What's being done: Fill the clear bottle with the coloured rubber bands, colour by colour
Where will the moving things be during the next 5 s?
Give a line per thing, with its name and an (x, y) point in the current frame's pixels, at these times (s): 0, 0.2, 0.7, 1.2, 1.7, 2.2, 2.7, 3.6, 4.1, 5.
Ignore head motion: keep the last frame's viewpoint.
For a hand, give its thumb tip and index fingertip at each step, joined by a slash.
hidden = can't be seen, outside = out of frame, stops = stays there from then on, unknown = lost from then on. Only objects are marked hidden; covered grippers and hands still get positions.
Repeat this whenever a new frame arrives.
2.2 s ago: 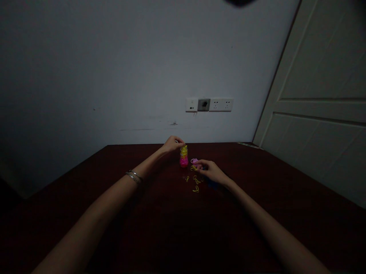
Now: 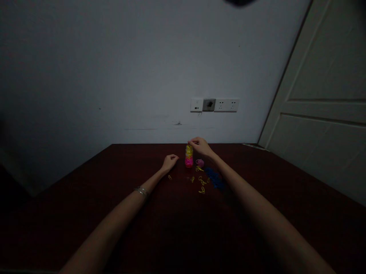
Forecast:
yellow rubber band: (170, 177) (170, 177) (170, 177) (172, 176) (184, 144) (190, 144) hidden hidden hidden hidden
small bunch of yellow rubber bands: (199, 169) (199, 169) (199, 169) (199, 169) (199, 169) (199, 169) (199, 169) (198, 169) (198, 168) (190, 145)
left hand: (178, 158)/(180, 159) (177, 157)/(178, 159) (166, 179)/(170, 176) (168, 177)/(171, 177) (181, 146)/(182, 146) (188, 146)/(190, 146) (178, 147)/(178, 148) (174, 158)/(176, 160) stops
right hand: (189, 142)/(189, 146) (191, 141)/(191, 146) (216, 153)/(215, 155) (215, 164)/(213, 166) (212, 166)/(210, 169) (211, 168)/(208, 168) (205, 170)/(201, 167) (199, 169)/(198, 170) (200, 168)/(199, 170) (191, 144)/(189, 146)

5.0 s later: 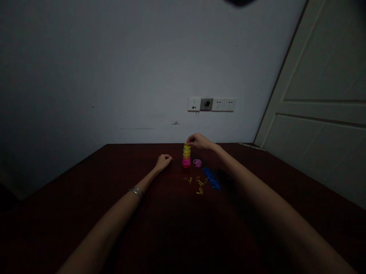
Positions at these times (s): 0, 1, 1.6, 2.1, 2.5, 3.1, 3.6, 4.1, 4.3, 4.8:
left hand: (171, 158)/(173, 161) (171, 158)/(173, 161) (171, 158)/(173, 161) (171, 158)/(173, 161) (171, 157)/(173, 160) (183, 175)/(180, 172) (182, 173)/(182, 174) (178, 174)/(182, 172) (178, 177)/(182, 174) (176, 175)/(177, 176)
right hand: (188, 144)/(187, 146) (188, 141)/(189, 147) (180, 141)/(188, 149) (179, 141)/(187, 150) (188, 136)/(192, 145) (210, 180)/(203, 178) (205, 178)/(201, 180) (203, 178)/(195, 177) (201, 180)/(194, 177) (201, 194)/(196, 187)

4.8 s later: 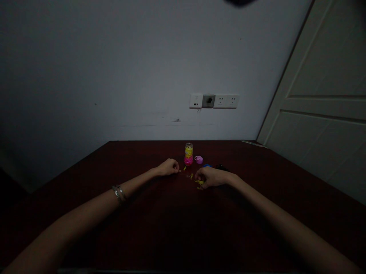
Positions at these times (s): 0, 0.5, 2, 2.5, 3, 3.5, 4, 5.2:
yellow rubber band: (180, 170) (179, 148) (175, 155) (175, 154) (179, 157) hidden hidden hidden
loose bunch of yellow rubber bands: (200, 183) (199, 184) (190, 140) (190, 146) hidden hidden hidden hidden
yellow rubber band: hidden hidden hidden (179, 162) (179, 162) (177, 162) (181, 141) hidden
left hand: (177, 172)/(179, 173) (178, 149)/(177, 150) (174, 151)/(176, 156) (174, 151)/(176, 156) (178, 157)/(178, 159) (178, 162)/(177, 163) (180, 143)/(180, 144) (173, 151)/(175, 154)
right hand: (202, 189)/(197, 182) (204, 187)/(200, 188) (190, 140)/(189, 139) (190, 142)/(189, 140) (197, 154)/(194, 153) (196, 176)/(189, 177) (194, 176)/(191, 178) (194, 175)/(192, 177)

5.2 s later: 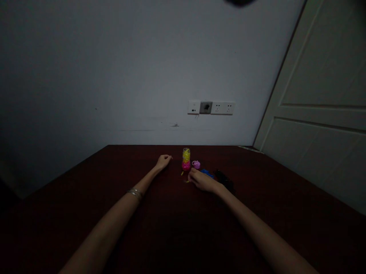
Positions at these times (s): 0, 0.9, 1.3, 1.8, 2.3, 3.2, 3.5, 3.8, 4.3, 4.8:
small tangle of yellow rubber bands: (189, 180) (187, 146) hidden hidden hidden hidden hidden hidden hidden hidden
yellow rubber band: (182, 174) (182, 174) (182, 174) (182, 173) (181, 173) (187, 148) hidden hidden hidden hidden
left hand: (171, 156)/(173, 158) (170, 159)/(173, 162) (171, 160)/(174, 162) (182, 172)/(179, 171) (178, 173)/(179, 174) (186, 147)/(185, 147) (177, 146)/(177, 149) (171, 152)/(172, 156) (173, 154)/(174, 159) (177, 153)/(175, 148)
right hand: (191, 180)/(190, 182) (189, 147)/(187, 147) (191, 148)/(188, 148) (203, 157)/(201, 158) (209, 168)/(206, 169) (210, 169)/(206, 168) (214, 174)/(211, 173) (217, 183)/(214, 179) (215, 185)/(213, 183) (217, 183)/(215, 184)

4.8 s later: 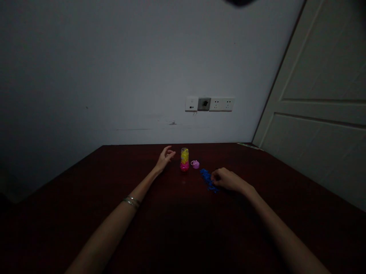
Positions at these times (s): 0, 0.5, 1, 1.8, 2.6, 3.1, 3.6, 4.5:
bunch of blue rubber bands: (213, 180) (212, 178) (211, 168) (191, 150) (190, 158) stops
left hand: (175, 153)/(173, 147) (186, 161)/(185, 155) (190, 164)/(190, 159) (192, 165)/(192, 162) (192, 165)/(191, 161) (192, 165)/(192, 161) (186, 163)/(190, 153) (214, 191)/(213, 186)
right hand: (217, 183)/(215, 184) (215, 180)/(212, 180) (213, 169)/(211, 169) (193, 151)/(191, 151) (180, 148)/(189, 159) (184, 141)/(189, 153) (214, 143)/(213, 155) (228, 161)/(226, 170)

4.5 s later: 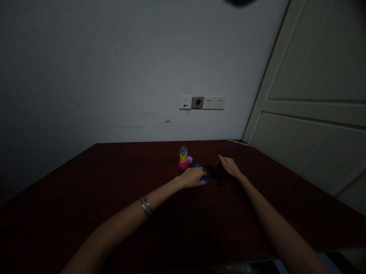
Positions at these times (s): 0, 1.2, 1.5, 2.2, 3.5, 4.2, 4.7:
bunch of blue rubber bands: (205, 179) (196, 140) (185, 143) (184, 153) stops
left hand: (207, 184)/(205, 180) (195, 144)/(196, 144) (186, 145)/(185, 145) (184, 148)/(185, 148) (165, 158)/(168, 156) (165, 160)/(168, 158) (165, 161)/(169, 159)
right hand: (219, 157)/(218, 165) (219, 157)/(217, 165) (219, 157)/(217, 165) (219, 157)/(218, 165) (199, 172)/(197, 170) (199, 170)/(198, 169) (200, 165)/(199, 165)

